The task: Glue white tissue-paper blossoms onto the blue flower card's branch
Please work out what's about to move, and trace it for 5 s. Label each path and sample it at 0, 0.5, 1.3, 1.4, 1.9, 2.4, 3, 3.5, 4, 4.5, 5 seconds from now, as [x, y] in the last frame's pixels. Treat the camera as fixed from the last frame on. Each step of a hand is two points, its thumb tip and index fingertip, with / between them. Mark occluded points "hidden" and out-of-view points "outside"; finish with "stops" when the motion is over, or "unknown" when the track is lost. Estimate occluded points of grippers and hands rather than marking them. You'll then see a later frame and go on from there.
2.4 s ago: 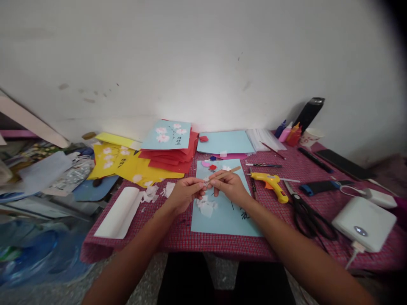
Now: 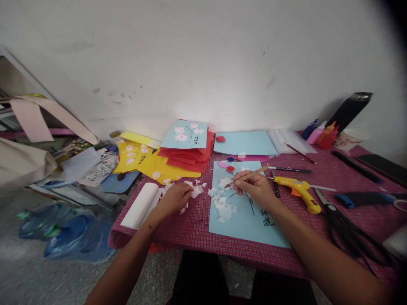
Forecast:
white tissue-paper petal: hidden hidden [192, 187] [191, 185] [222, 174] [225, 175] [227, 175] [229, 177] stops
left hand: [190, 192]/[193, 196] [191, 193]/[191, 197] [190, 190]/[192, 193] [190, 188]/[190, 191] [223, 171]/[219, 173] [224, 172]/[221, 174] [224, 174]/[222, 171] [231, 179]/[226, 177] stops
right hand: [235, 181]/[234, 182] [236, 182]/[235, 182] [235, 182]/[235, 183] [235, 182]/[235, 183] [240, 174]/[237, 176] [239, 173]/[238, 173] [240, 171]/[238, 172] [238, 173]/[237, 175] [236, 173]/[237, 179] [236, 175]/[237, 181] [236, 174]/[237, 177]

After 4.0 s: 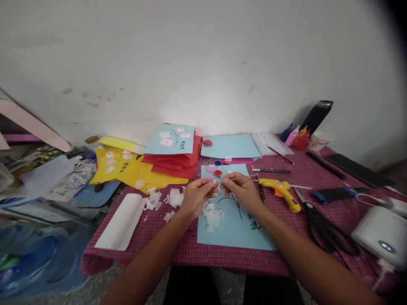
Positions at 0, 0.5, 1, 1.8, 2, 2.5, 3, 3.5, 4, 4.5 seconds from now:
white tissue-paper petal: [216, 183] [218, 184] [218, 184] [213, 188] [204, 197] [207, 202] hidden hidden hidden hidden
white tissue-paper petal: hidden hidden hidden hidden hidden hidden hidden hidden [178, 189] [202, 178]
left hand: [216, 183]/[214, 182] [217, 184]/[216, 184] [216, 184]/[215, 184] [210, 188]/[208, 188] [203, 198]/[203, 198] [202, 204]/[208, 205] [172, 200]/[175, 198] [182, 204]/[187, 203] [178, 190]/[177, 189] [203, 178]/[200, 181]

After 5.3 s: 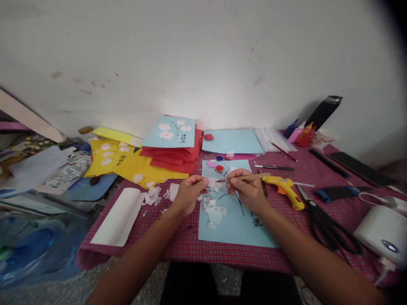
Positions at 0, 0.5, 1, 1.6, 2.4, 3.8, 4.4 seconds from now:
wooden craft stick tool: [239, 178] [239, 179] [239, 180] [238, 180] [245, 183] [237, 177] [247, 171]
white tissue-paper petal: [211, 182] [214, 182] [213, 181] [216, 185] [222, 191] [211, 185] [209, 204]
left hand: [211, 180]/[207, 182] [212, 181]/[209, 181] [211, 182]/[209, 181] [216, 186]/[213, 186] [221, 191]/[216, 199] [209, 185]/[208, 187] [206, 215]/[210, 206]
right hand: [230, 180]/[229, 178] [224, 181]/[223, 179] [224, 180]/[222, 179] [221, 182]/[222, 190] [226, 189]/[223, 192] [228, 177]/[225, 177] [237, 171]/[235, 171]

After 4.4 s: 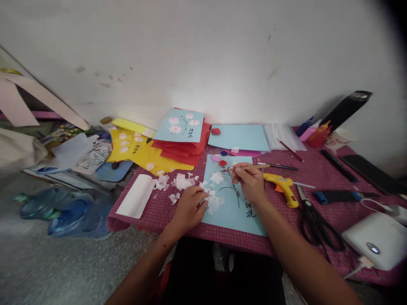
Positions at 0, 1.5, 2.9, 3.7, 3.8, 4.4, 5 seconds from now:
wooden craft stick tool: [245, 169] [243, 173] [240, 171] [240, 170] [239, 171] [238, 171] [236, 173]
left hand: [206, 202]/[209, 195] [215, 169]/[213, 168] [218, 173]/[218, 172] [220, 175]/[220, 176] [219, 175]/[219, 176] [218, 174]/[218, 175] [217, 177]/[217, 180]
right hand: [236, 168]/[235, 168] [232, 170]/[231, 169] [226, 171]/[227, 171] [227, 172]/[227, 172] [227, 174]/[226, 172] [226, 175]/[225, 175] [223, 173]/[224, 178]

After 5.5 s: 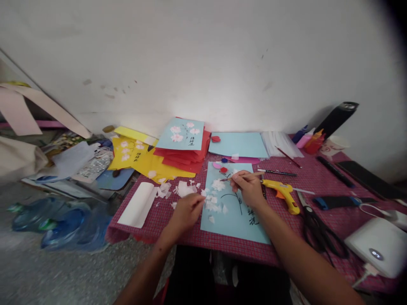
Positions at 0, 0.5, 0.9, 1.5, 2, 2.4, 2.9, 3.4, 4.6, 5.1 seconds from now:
wooden craft stick tool: [243, 176] [243, 177] [243, 177] [242, 177] [240, 178] [241, 177] [243, 177] [247, 176] [295, 246] [281, 232]
left hand: [203, 203]/[207, 202] [199, 196]/[201, 192] [201, 196]/[203, 199] [177, 193]/[182, 187] [171, 208]/[176, 200] [180, 208]/[184, 200] [173, 199]/[180, 192] [200, 159]/[204, 155] [211, 174]/[216, 171] [209, 171]/[214, 169]
right hand: [233, 176]/[234, 179] [232, 176]/[234, 180] [232, 176]/[234, 180] [231, 177]/[233, 180] [231, 177]/[232, 181] [231, 177]/[233, 181] [233, 177]/[234, 180] [239, 173]/[237, 170] [297, 256]/[283, 243] [273, 218]/[266, 214]

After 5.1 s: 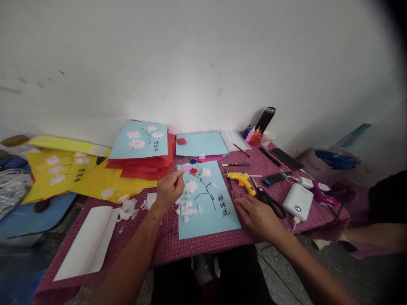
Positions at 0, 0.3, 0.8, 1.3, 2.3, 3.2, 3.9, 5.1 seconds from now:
left hand: [180, 176]/[184, 173] [177, 174]/[180, 171] [151, 164]/[151, 161] [150, 162]/[151, 160] [198, 206]/[201, 198] [212, 187]/[211, 185] stops
right hand: [240, 205]/[234, 203] [228, 191]/[224, 188] [220, 210]/[214, 206] [197, 225]/[193, 223] [248, 188]/[250, 185] [221, 189]/[217, 187] [223, 189]/[221, 190] [223, 189]/[218, 186]

